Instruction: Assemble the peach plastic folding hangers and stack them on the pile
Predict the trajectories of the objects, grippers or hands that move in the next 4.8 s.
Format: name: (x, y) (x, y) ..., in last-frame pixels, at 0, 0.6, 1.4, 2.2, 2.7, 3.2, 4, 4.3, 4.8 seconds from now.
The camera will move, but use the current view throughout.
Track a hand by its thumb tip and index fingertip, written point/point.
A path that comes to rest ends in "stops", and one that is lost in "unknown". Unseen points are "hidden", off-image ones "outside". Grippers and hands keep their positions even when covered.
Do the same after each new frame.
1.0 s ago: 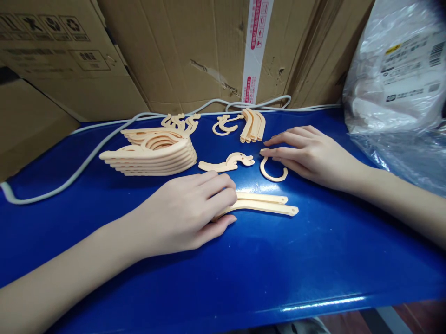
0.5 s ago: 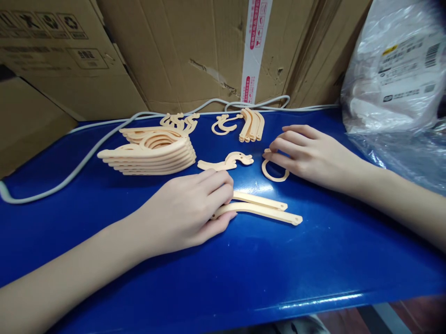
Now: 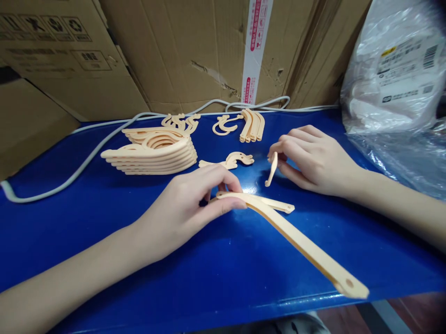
peach plastic hanger arm: (287, 229) (264, 212) (225, 192) (245, 188) (244, 189) (247, 191) (247, 197) (248, 197) (244, 194)
peach plastic hanger hook: (274, 165) (280, 148) (281, 140) (286, 155) (285, 158) (288, 158) (285, 160) (285, 159) (289, 152)
left hand: (244, 200)/(237, 199) (230, 178)/(231, 174) (235, 208)/(215, 213) (250, 199)/(241, 196) (250, 199)/(237, 202) (252, 202)/(235, 207) (253, 205)/(231, 215) (254, 206)/(232, 215) (244, 204)/(230, 212)
right hand: (273, 161)/(271, 161) (269, 171)/(271, 174) (267, 157)/(271, 166) (273, 173)/(271, 173) (274, 177)/(272, 170) (273, 178)/(276, 168) (272, 180)/(275, 168) (273, 178)/(276, 167) (273, 172)/(278, 159)

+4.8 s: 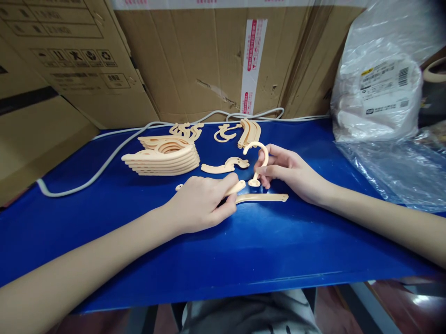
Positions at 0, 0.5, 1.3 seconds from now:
left hand: (234, 195)/(224, 202) (233, 195)/(225, 202) (235, 189)/(234, 192)
right hand: (255, 171)/(260, 162) (253, 172)/(261, 164) (254, 169)/(245, 147)

